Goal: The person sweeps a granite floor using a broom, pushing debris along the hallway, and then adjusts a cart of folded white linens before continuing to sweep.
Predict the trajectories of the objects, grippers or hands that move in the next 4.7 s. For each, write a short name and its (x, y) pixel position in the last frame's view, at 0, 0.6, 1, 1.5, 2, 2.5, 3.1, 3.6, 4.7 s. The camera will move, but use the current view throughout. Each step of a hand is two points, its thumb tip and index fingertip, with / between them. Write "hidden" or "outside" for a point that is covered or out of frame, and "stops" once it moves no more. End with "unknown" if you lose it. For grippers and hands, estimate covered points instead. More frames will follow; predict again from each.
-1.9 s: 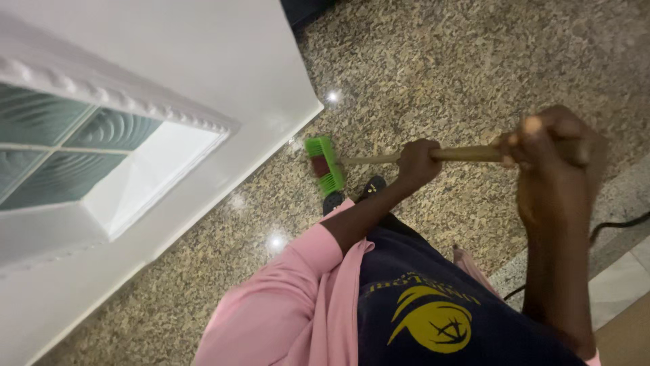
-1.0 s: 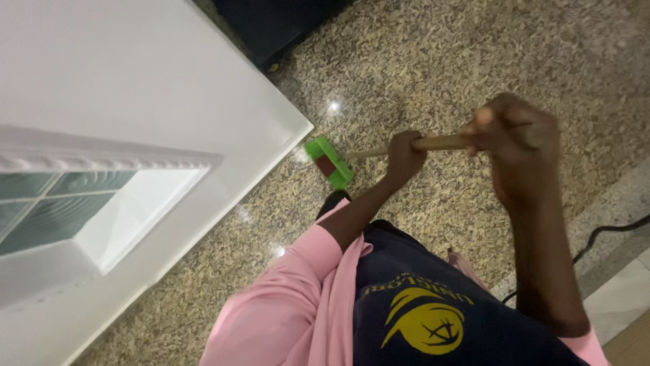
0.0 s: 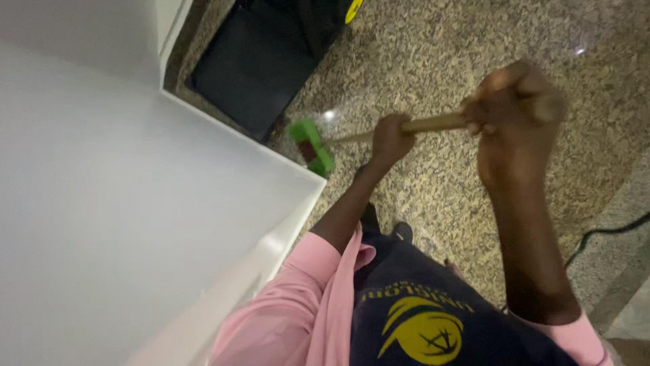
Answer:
green broom with wooden handle: (364, 136) (448, 76) (381, 104) (463, 116) (512, 194) (507, 152) (561, 182) (551, 307) outside
left hand: (413, 130)/(412, 128) (511, 109)/(497, 117) (436, 130)/(430, 128) (509, 156)/(497, 160) (560, 262)/(546, 260) (513, 203)/(505, 199) (544, 238)/(538, 231) (504, 285)/(501, 285) outside
right hand: (484, 80)/(481, 99) (518, 61)/(512, 85) (543, 73)/(532, 92) (595, 120)/(575, 146) outside (578, 239)/(555, 249) (631, 355)/(591, 343) outside outside

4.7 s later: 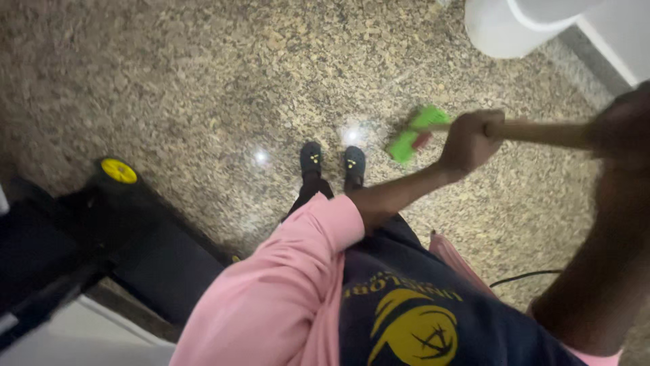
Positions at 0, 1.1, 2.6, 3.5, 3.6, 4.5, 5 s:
green broom with wooden handle: (443, 127) (273, 66) (481, 27) (396, 1) (441, 14) (422, 3) outside
left hand: (504, 135)/(491, 140) (331, 92)/(330, 90) (522, 73)/(517, 78) (446, 36)/(447, 33) (495, 44)/(492, 48) (449, 48)/(449, 45) (522, 32)/(517, 39)
right hand: (632, 113)/(608, 142) (381, 107)/(378, 124) outside/(638, 42) (616, 2)/(600, 16) outside outside outside

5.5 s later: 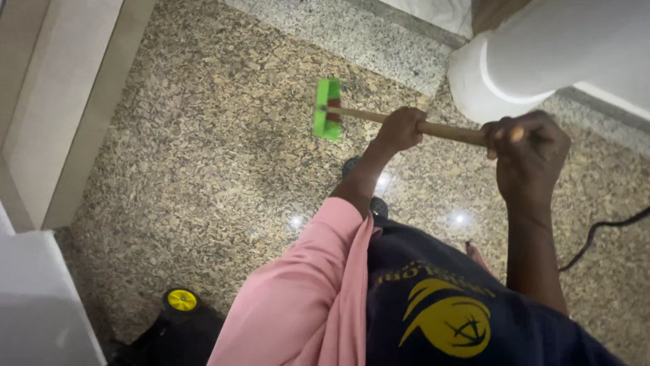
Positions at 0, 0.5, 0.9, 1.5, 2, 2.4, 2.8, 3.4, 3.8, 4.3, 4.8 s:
green broom with wooden handle: (376, 117) (457, 127) (398, 122) (436, 82) (465, 49) (415, 50) (487, 43) (428, 42) outside outside outside
left hand: (420, 132)/(420, 126) (520, 148)/(520, 151) (445, 142)/(446, 137) (497, 113)/(498, 114) (506, 85)/(505, 87) (450, 86)/(449, 80) (536, 70)/(533, 65) (460, 71)/(458, 68) (587, 29)/(589, 25) outside outside
right hand: (517, 128)/(513, 140) (547, 120)/(544, 137) (559, 109)/(550, 132) (555, 92)/(536, 110) outside/(633, 55) (619, 18)/(594, 46) outside outside/(626, 6) outside outside outside

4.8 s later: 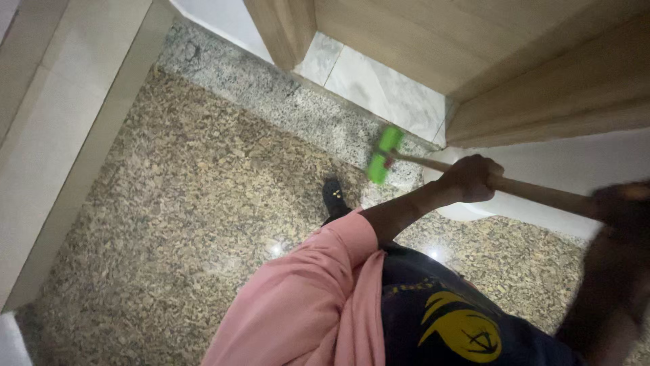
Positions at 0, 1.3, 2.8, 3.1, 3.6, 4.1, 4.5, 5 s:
green broom with wooden handle: (437, 165) (352, 122) (251, 90) (268, 79) (263, 153) (248, 196) (297, 227) (233, 204)
left hand: (486, 186)/(489, 186) (416, 118)/(417, 110) (302, 86)/(294, 86) (317, 58)/(313, 54) (306, 130)/(299, 129) (252, 122)/(257, 132) (290, 166)/(283, 164) (248, 140)/(248, 142)
right hand: (625, 200)/(605, 212) (524, 61)/(502, 85) (341, 58)/(340, 51) outside (336, 146)/(336, 134) (272, 65)/(299, 88) (238, 166)/(252, 175) (290, 223)/(286, 214)

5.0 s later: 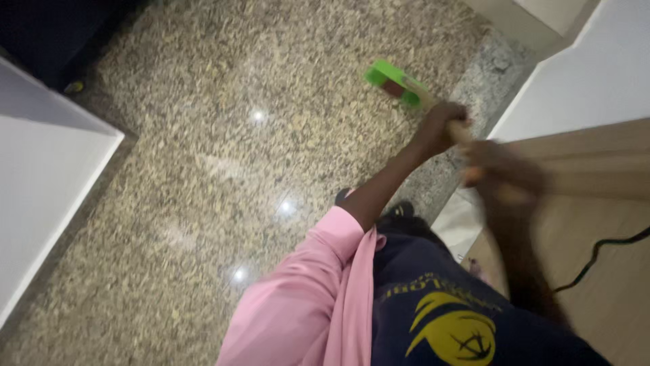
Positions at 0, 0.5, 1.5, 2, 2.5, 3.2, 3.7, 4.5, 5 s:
green broom with wooden handle: (429, 100) (359, 153) (433, 31) (393, 58) outside (374, 53) outside (285, 13) outside
left hand: (466, 119)/(461, 118) (420, 149)/(412, 139) (484, 43)/(482, 36) (435, 62)/(432, 56) (508, 8)/outside (420, 45)/(417, 46) outside (343, 21)/(342, 18) outside
right hand: (462, 168)/(466, 163) (476, 85)/(468, 112) outside outside outside outside outside outside outside

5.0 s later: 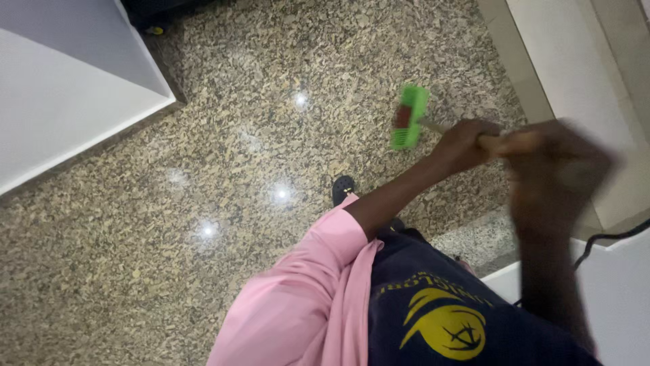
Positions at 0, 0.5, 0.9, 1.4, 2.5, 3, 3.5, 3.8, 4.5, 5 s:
green broom with wooden handle: (439, 128) (333, 132) (397, 123) (408, 129) (367, 78) (319, 77) outside outside outside outside
left hand: (499, 149)/(493, 146) (379, 137)/(378, 133) (455, 135)/(460, 130) (481, 136)/(475, 144) (421, 105)/(422, 93) (364, 98)/(363, 94) (470, 30)/(466, 23) (447, 3)/outside outside outside
right hand: (502, 131)/(501, 145) (433, 109)/(427, 123) (473, 95)/(466, 120) (562, 124)/(552, 128) (423, 97)/(430, 104) (395, 24)/(392, 40) outside outside outside outside

